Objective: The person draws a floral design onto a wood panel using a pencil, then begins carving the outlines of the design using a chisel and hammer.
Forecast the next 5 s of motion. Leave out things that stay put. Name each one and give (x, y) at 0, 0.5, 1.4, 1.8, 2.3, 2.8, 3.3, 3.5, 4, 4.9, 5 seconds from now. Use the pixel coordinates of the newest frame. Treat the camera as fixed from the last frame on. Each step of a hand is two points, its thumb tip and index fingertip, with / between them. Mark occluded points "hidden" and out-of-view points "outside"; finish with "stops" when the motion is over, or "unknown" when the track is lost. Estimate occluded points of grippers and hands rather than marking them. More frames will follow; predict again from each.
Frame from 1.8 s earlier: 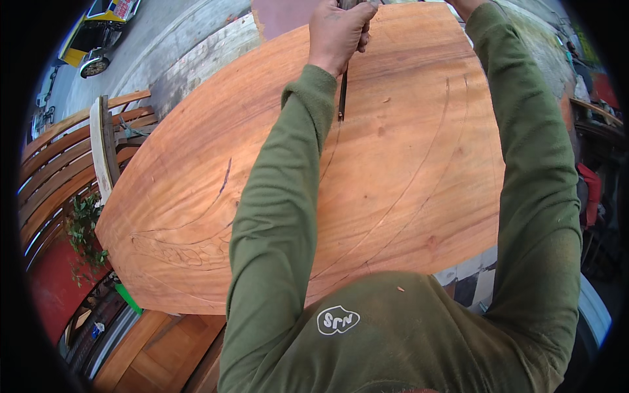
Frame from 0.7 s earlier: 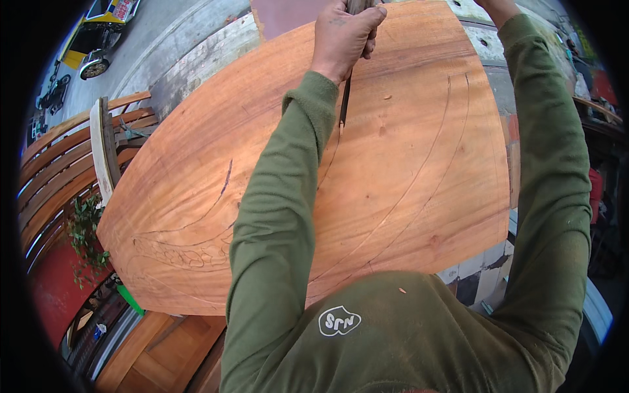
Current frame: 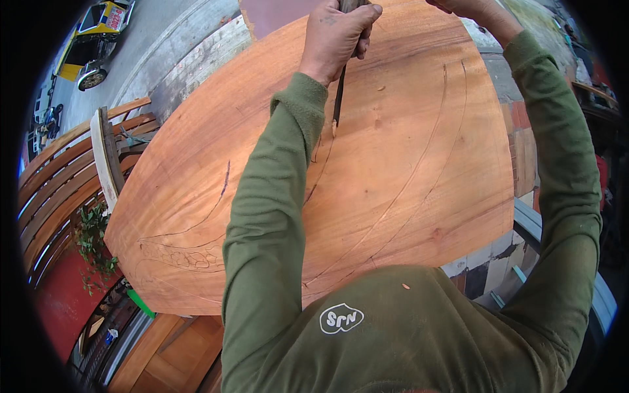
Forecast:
wooden-handled chisel: (345, 61) (355, 62) (351, 65) (348, 69) (349, 70) (355, 75) (359, 81) (356, 81) (336, 91) (300, 260) (286, 278)
claw hammer: hidden hidden hidden hidden (405, 8) (412, 15) (419, 22) (421, 25) (447, 34) (465, 197) (467, 193)
left hand: (378, 7)/(369, 10) (390, 7)/(383, 13) (385, 10)/(377, 12) (381, 14)/(372, 18) (387, 17)/(375, 17) (396, 27)/(385, 26) (405, 35)/(395, 32) (399, 37)/(388, 34) (370, 19)/(374, 32) (315, 257)/(289, 239) (310, 262)/(287, 248)
right hand: outside outside outside outside (397, 15)/outside (418, 2)/outside outside (413, 38)/outside (436, 48)/(433, 24) (468, 210)/(479, 190) (470, 205)/(483, 190)

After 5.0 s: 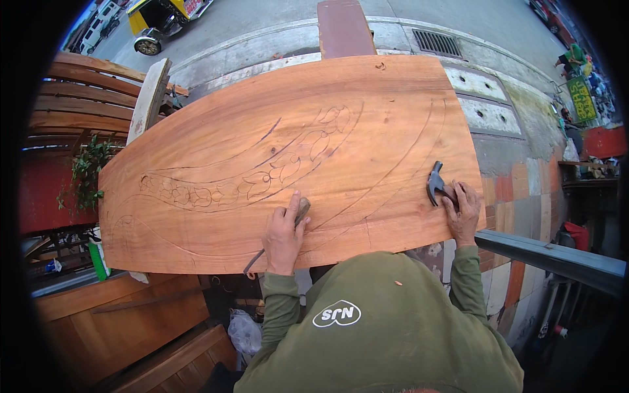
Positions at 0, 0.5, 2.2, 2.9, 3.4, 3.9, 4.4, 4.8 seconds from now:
wooden-handled chisel: (283, 228) (269, 229) (266, 224) stops
claw hammer: (442, 188) (438, 184) (439, 177) stops
left hand: (308, 221)/(297, 192) (298, 216)/(278, 200) (297, 208)/(274, 199) stops
right hand: (445, 200)/(455, 183) (446, 194)/(458, 177) (448, 185)/(460, 169) stops

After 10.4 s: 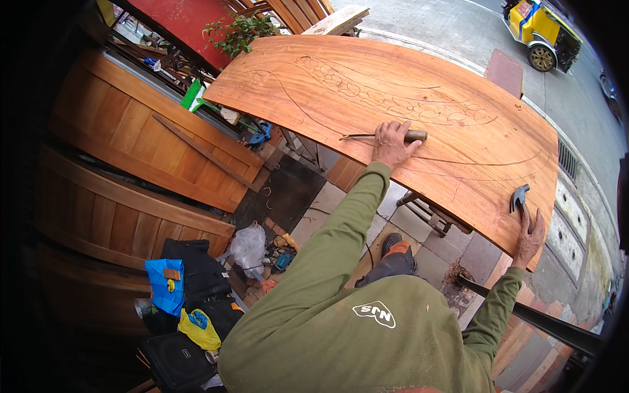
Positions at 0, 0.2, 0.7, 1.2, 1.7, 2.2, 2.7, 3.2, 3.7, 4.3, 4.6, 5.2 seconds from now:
wooden-handled chisel: (389, 136) (389, 135) (389, 136) (391, 137) (389, 138) (427, 128) (448, 100) (445, 82) (468, 85) (512, 97) (513, 107) (508, 116)
claw hammer: (521, 205) (521, 205) (521, 206) (523, 206) (521, 206) (522, 208) (522, 208) (522, 208) (524, 208) (534, 201) (532, 189) (563, 159)
left hand: (418, 144)/(409, 122) (418, 144)/(409, 122) (418, 144)/(409, 122) (417, 144)/(410, 130) (412, 140)/(407, 125) (440, 133)/(432, 115) (431, 67)/(448, 77) (427, 50)/(439, 54) (468, 56)/(473, 66) (530, 78)/(530, 88) (534, 89)/(533, 98) (536, 106)/(534, 113)

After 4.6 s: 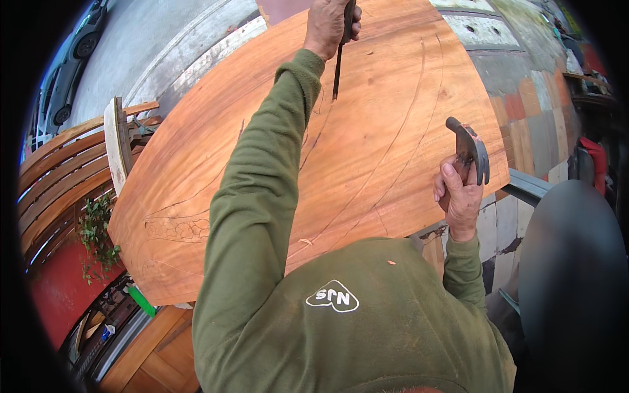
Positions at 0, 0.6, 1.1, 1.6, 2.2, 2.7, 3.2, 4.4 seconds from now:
wooden-handled chisel: (343, 39) (347, 52) (343, 56) (341, 58) (348, 59) (343, 64) (346, 67) (347, 68)
claw hammer: (466, 157) (485, 66) hidden hidden hidden hidden hidden (408, 28)
left hand: outside outside/(374, 6) (369, 3)/(364, 11) (372, 9)/(364, 16) (379, 9)/(369, 17) (386, 14)/(376, 20) (382, 20)/(371, 27) (383, 25)/(371, 32)
right hand: (449, 165)/(451, 152) (456, 74)/(463, 49) outside (396, 6)/outside outside outside (403, 5)/outside (401, 13)/outside

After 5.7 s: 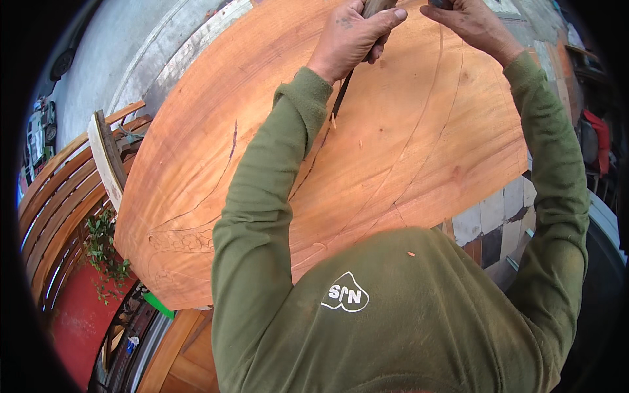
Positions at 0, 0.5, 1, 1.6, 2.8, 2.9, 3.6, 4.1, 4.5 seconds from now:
wooden-handled chisel: (358, 55) (357, 56) (366, 58) (356, 65) (352, 72) (353, 71) (357, 76) (345, 79) (347, 81)
claw hammer: (441, 4) (475, 2) (508, 5) (430, 14) (425, 20) (436, 21) (425, 22) (418, 23) (412, 31)
left hand: (401, 5)/(387, 16) (404, 11)/(392, 20) (414, 16)/(404, 22) (403, 24)/(391, 28) (403, 34)/(392, 35) (402, 34)/(391, 35) (406, 44)/(397, 39) (393, 49)/(383, 42) (394, 55)/(383, 47)

